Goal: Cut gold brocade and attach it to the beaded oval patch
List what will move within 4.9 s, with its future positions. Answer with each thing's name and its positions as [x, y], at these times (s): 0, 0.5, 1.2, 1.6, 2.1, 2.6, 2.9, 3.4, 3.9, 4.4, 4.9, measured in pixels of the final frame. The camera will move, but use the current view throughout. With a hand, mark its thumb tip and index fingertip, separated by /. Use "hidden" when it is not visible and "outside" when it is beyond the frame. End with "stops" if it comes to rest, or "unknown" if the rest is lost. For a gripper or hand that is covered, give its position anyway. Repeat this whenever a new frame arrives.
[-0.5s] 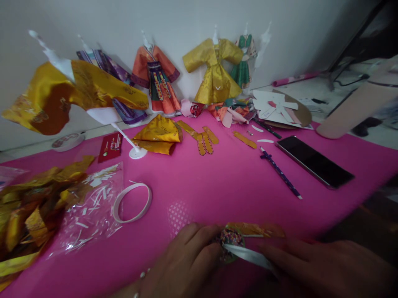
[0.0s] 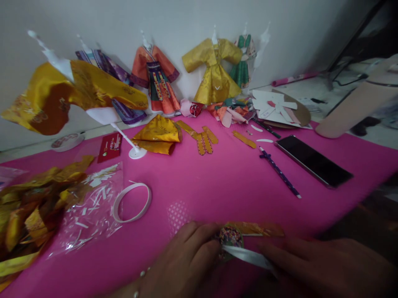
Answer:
oval tray of colorful beads: [229, 240] [229, 241] [229, 241] [229, 240] [227, 239] [222, 233] [221, 231] [222, 232] [227, 238] stops
left hand: [219, 259]/[226, 252] [221, 255]/[226, 253] [222, 259]/[225, 253] [219, 255]/[225, 253] [215, 254]/[224, 252] [215, 248]/[222, 243] [214, 246]/[221, 240] [213, 244]/[221, 240] [215, 253]/[223, 251] [219, 257]/[227, 251] [217, 256]/[225, 252]

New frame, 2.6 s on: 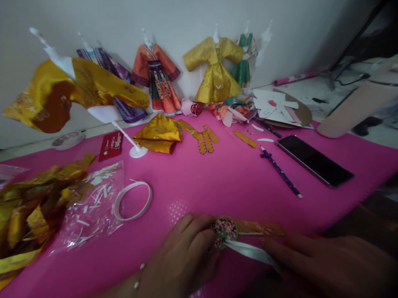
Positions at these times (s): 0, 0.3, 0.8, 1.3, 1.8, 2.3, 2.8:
oval tray of colorful beads: [223, 231] [222, 229] [223, 231] [228, 236] [229, 240] [229, 238] [208, 215]
small silver scissors: [261, 255] [261, 254] [261, 253] [260, 254] [260, 254] [260, 254] [259, 236]
left hand: [216, 246]/[223, 241] [215, 244]/[222, 239] [214, 243]/[222, 239] [216, 251]/[224, 249] [220, 255]/[227, 249] [218, 255]/[226, 250] [204, 226]/[212, 220]
right hand: [296, 264]/[258, 247] [296, 266]/[257, 242] [296, 262]/[255, 237] [297, 266]/[255, 241] [296, 264]/[260, 252] [296, 264]/[255, 246] [289, 253]/[257, 232]

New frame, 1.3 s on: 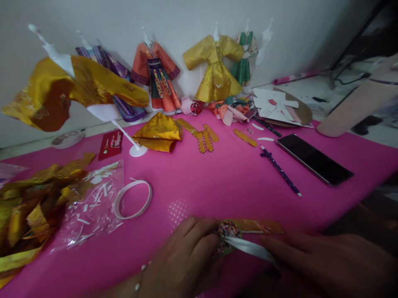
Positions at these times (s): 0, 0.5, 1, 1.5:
oval tray of colorful beads: [228, 234] [229, 238] [229, 236] [208, 213]
small silver scissors: [260, 252] [260, 252] [259, 252] [258, 234]
left hand: [216, 249]/[224, 247] [220, 253]/[227, 247] [218, 253]/[226, 248] [204, 225]/[212, 219]
right hand: [296, 263]/[255, 239] [295, 262]/[260, 250] [296, 261]/[255, 244] [289, 251]/[257, 230]

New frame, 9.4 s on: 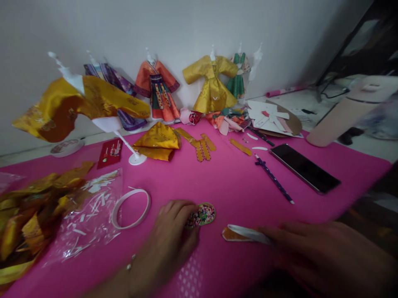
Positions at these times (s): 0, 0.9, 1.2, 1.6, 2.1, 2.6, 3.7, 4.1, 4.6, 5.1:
left hand: [193, 225]/[203, 212] [224, 276]/[231, 263] [222, 275]/[231, 265] [222, 277]/[233, 266] [221, 276]/[230, 268] [223, 276]/[228, 266] [223, 273]/[226, 262] [224, 279]/[228, 265] [221, 272]/[224, 261] [192, 227]/[201, 217]

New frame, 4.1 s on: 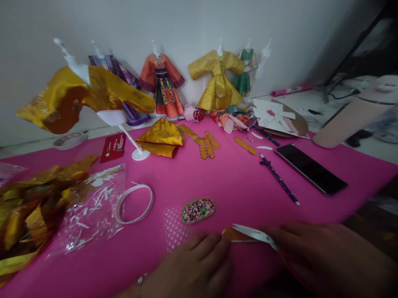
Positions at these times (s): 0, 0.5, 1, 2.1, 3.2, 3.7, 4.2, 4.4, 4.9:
oval tray of colorful beads: [198, 210] [198, 210] [202, 209] [207, 224] [221, 240] [215, 227] [216, 231] [217, 232] [221, 236]
small silver scissors: [266, 238] [268, 243] [266, 244] [260, 244] [261, 245] [261, 247] stops
left hand: [229, 277]/[232, 263] [225, 271]/[227, 259] [196, 224]/[205, 215] [201, 234]/[206, 223] [211, 255]/[229, 243] [207, 244]/[220, 235] [207, 245]/[220, 236] [210, 250]/[227, 237] [208, 250]/[224, 240]
right hand: [290, 252]/[263, 243] [289, 251]/[259, 239] [289, 248]/[259, 239] [288, 256]/[255, 234] [291, 256]/[257, 233] unknown

